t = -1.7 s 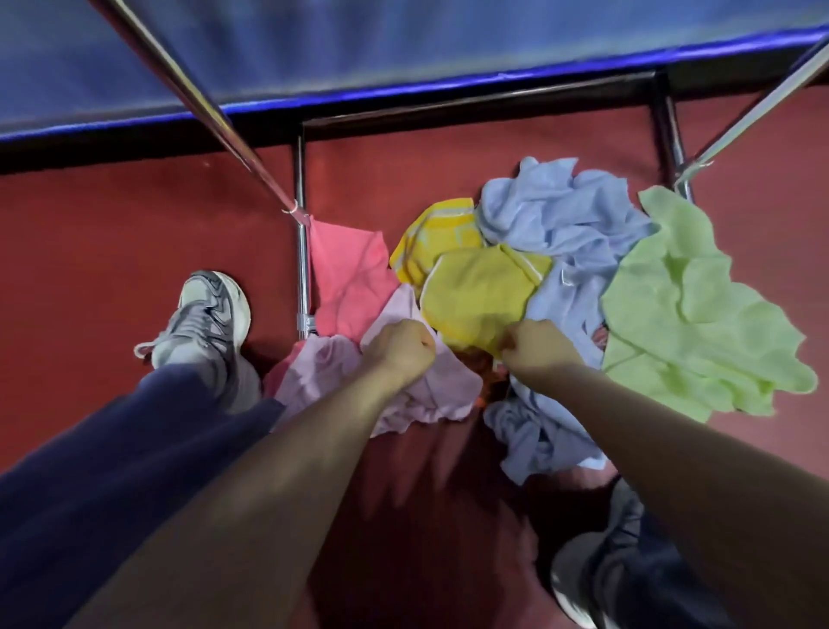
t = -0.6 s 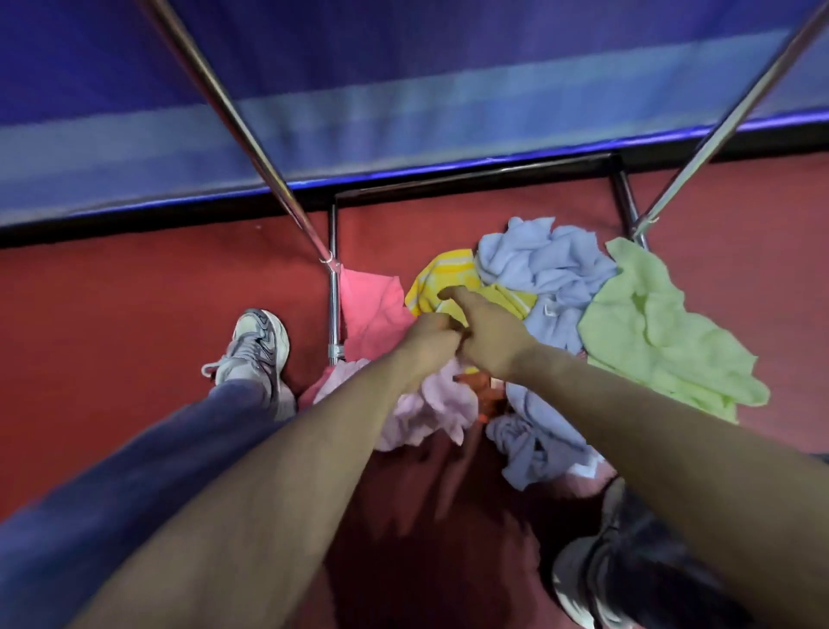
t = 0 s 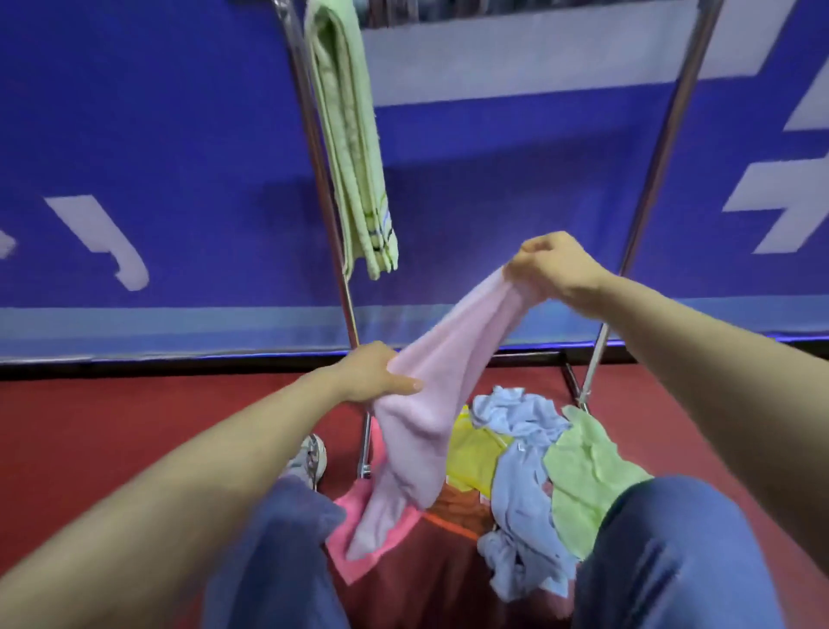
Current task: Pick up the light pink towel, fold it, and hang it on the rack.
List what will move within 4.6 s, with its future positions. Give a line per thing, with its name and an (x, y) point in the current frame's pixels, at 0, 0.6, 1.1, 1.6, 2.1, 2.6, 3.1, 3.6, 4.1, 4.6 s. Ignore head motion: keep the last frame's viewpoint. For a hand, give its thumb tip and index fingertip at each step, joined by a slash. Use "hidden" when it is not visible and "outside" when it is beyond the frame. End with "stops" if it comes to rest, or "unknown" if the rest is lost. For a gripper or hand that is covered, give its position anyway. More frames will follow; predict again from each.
light pink towel: (434, 396) (511, 288) (431, 281) (436, 423) (474, 351) (469, 423) (455, 443) (454, 421) (453, 416) (449, 406)
left hand: (425, 388)/(386, 391) (412, 177)/(417, 154) (369, 65)/(368, 50) (377, 343)/(368, 341) (388, 222)/(376, 229) (416, 364)/(390, 379) (435, 419)/(437, 420) (443, 398)/(452, 386) (444, 396)/(456, 382) (416, 379)/(426, 371)
right hand: (507, 270)/(519, 274) (613, 177)/(611, 159) (723, 11)/outside (573, 322)/(565, 312) (587, 206)/(584, 221) (526, 354)/(524, 360) (465, 417)/(447, 409) (447, 392)/(452, 393) (445, 385)/(460, 393) (480, 384)/(489, 393)

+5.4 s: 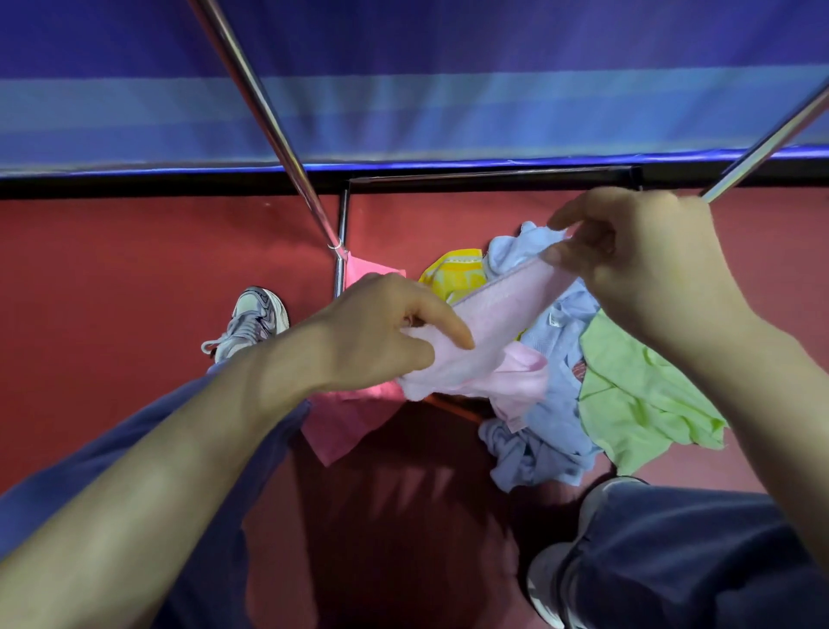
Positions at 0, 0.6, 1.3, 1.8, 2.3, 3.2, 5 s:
light pink towel: (490, 340) (468, 355) (467, 358) (465, 356) (467, 361) (496, 413) hidden
left hand: (421, 350)/(479, 337) (436, 328)/(437, 311) (454, 331)/(436, 307) (453, 310)/(446, 256) (476, 316)/(456, 303) (443, 404)/(476, 359) unknown
right hand: (547, 247)/(549, 233) (486, 308)/(487, 300) (476, 317)/(479, 309) (467, 308)/(483, 295) (498, 323)/(451, 314) (460, 376)/(488, 360) (429, 604)/(447, 459)

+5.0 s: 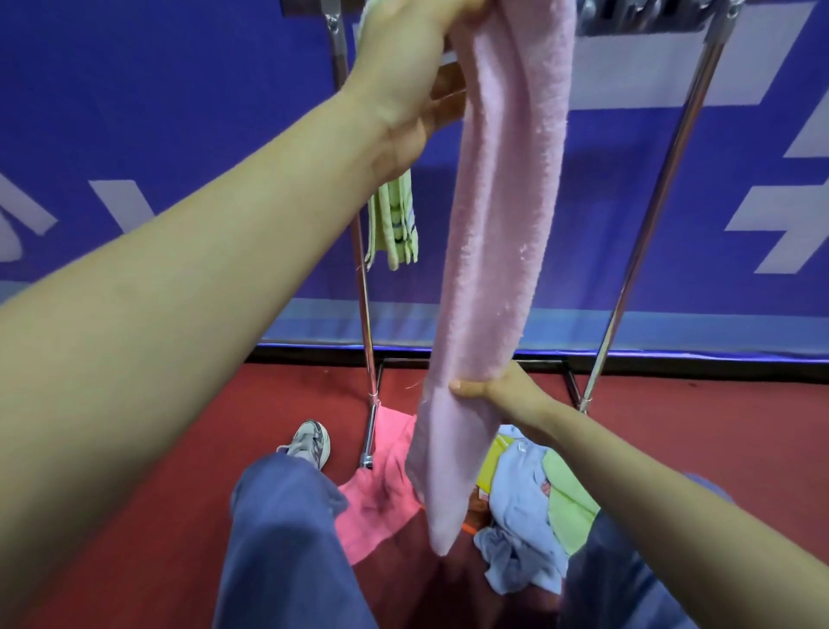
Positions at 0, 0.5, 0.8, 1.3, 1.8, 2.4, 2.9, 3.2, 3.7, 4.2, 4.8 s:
light pink towel: (492, 266) (473, 377) (469, 369) (463, 358) (457, 382) (427, 390) (459, 389) (457, 384) (446, 383) (453, 355) (454, 414)
left hand: (476, 26)/(485, 26) (425, 423)/(437, 424) unknown

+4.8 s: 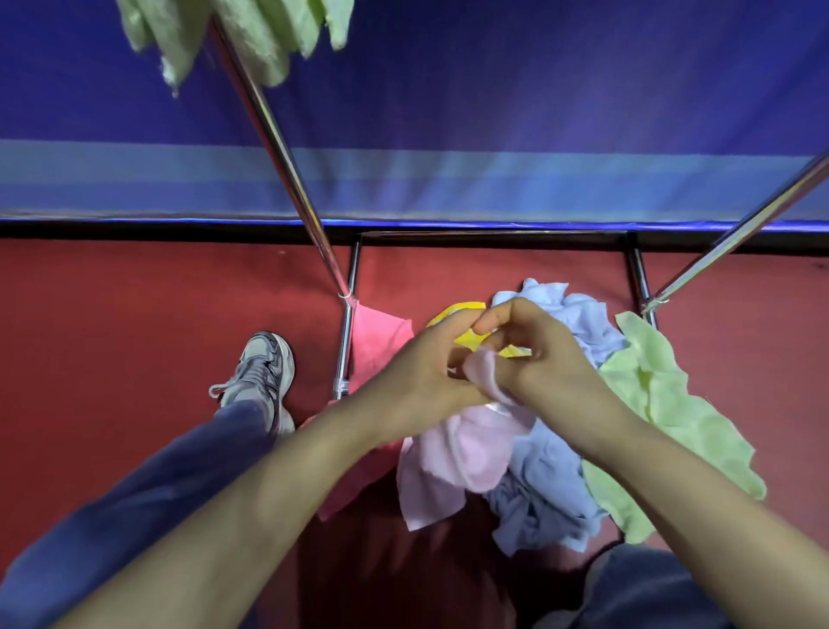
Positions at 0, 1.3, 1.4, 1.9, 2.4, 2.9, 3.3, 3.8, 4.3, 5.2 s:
light pink towel: (464, 444) outside outside hidden (479, 579) (504, 600) (446, 509) (437, 468) (437, 448) (443, 453)
left hand: (503, 389)/(502, 335) (521, 445)/(505, 427) (426, 427)/(401, 441) unknown
right hand: (464, 358)/(475, 342) (583, 533)/(648, 595) (655, 590)/outside unknown

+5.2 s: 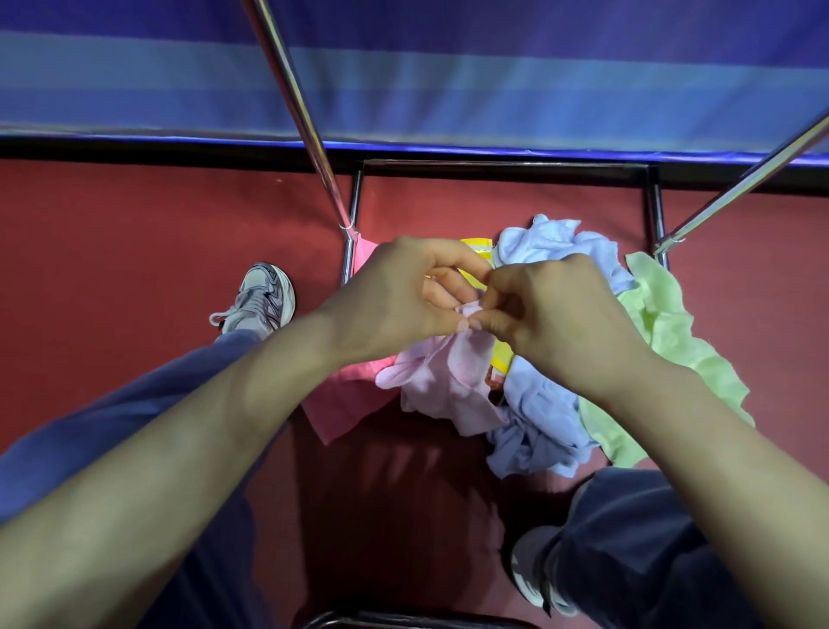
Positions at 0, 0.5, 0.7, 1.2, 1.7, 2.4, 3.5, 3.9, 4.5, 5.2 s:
light pink towel: (447, 370) (444, 372) (442, 360) (447, 324) (482, 393) hidden hidden hidden hidden hidden
left hand: (466, 324)/(492, 280) (459, 320)/(487, 278) (452, 290)/(482, 264) (382, 243)/(431, 247) (424, 362)/(559, 301) unknown
right hand: (465, 312)/(482, 316) (475, 315)/(474, 305) (473, 311)/(483, 313) (523, 273)/(522, 284) (587, 293)/(604, 254) unknown

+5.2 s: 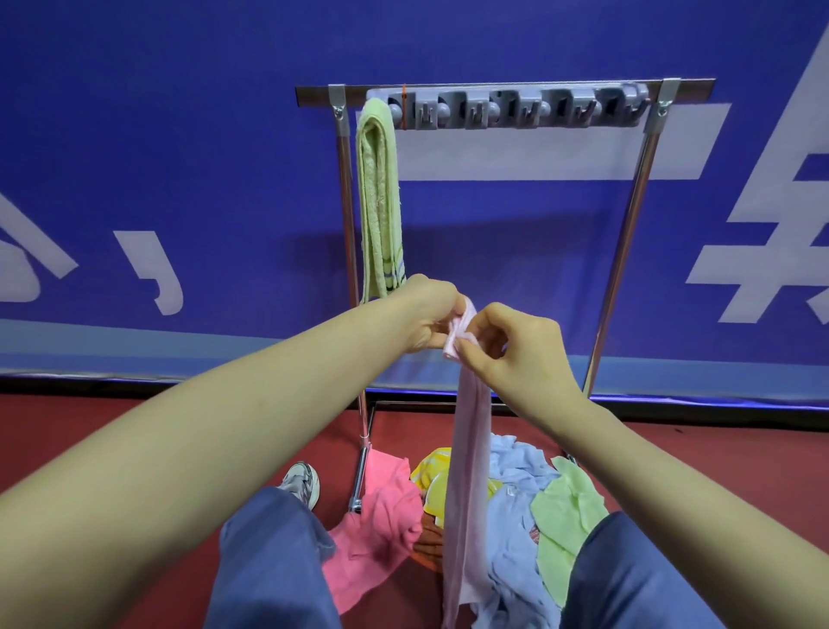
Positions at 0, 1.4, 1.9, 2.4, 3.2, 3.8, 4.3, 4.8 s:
light pink towel: (468, 460) (458, 409) (472, 390) (440, 432) (451, 448) (434, 430) (431, 418) (444, 398)
left hand: (452, 321)/(473, 317) (465, 320)/(462, 299) (486, 295)/(482, 289) (442, 288)/(441, 291) (451, 442)/(455, 432) (440, 407)/(443, 407) (427, 393)/(420, 386) (443, 428)/(440, 410)
right hand: (460, 344)/(476, 342) (480, 260)/(489, 255) (489, 286)/(451, 306) (445, 415)/(436, 416) (471, 405)/(460, 408) (450, 396)/(451, 410) (452, 422)/(435, 408) (452, 421)/(454, 411)

